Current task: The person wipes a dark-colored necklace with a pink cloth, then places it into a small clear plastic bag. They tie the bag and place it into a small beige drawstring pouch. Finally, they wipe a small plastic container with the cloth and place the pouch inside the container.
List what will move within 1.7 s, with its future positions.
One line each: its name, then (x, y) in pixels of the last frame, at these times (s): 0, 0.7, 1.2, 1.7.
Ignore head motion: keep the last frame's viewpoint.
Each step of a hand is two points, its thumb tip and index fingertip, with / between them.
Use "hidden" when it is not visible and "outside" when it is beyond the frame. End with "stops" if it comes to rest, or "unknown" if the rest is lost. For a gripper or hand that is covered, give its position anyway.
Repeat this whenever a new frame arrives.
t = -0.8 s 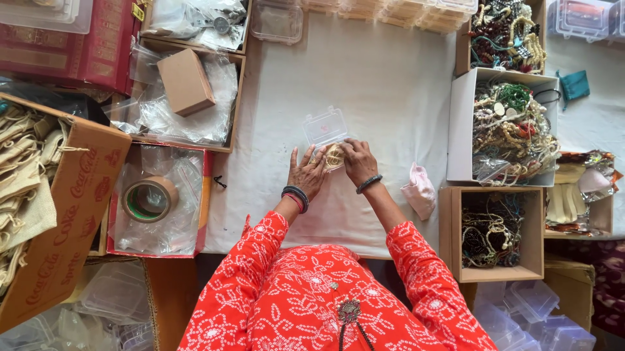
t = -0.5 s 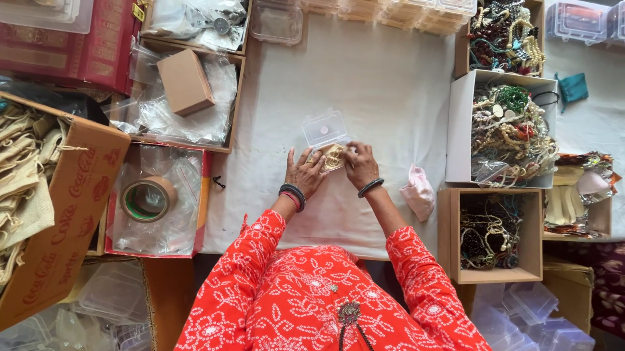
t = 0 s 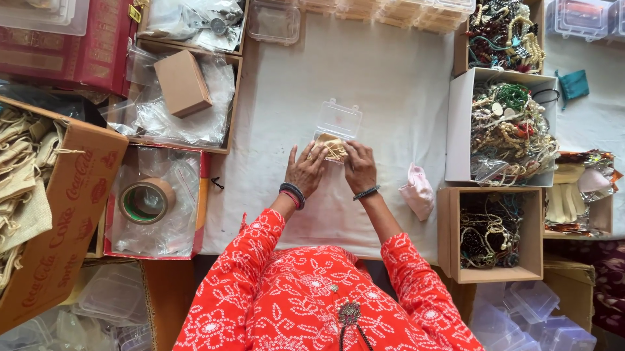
right hand: (346, 157)/(343, 143) (358, 161)/(348, 151) (356, 162)/(346, 156) (356, 150)/(353, 139)

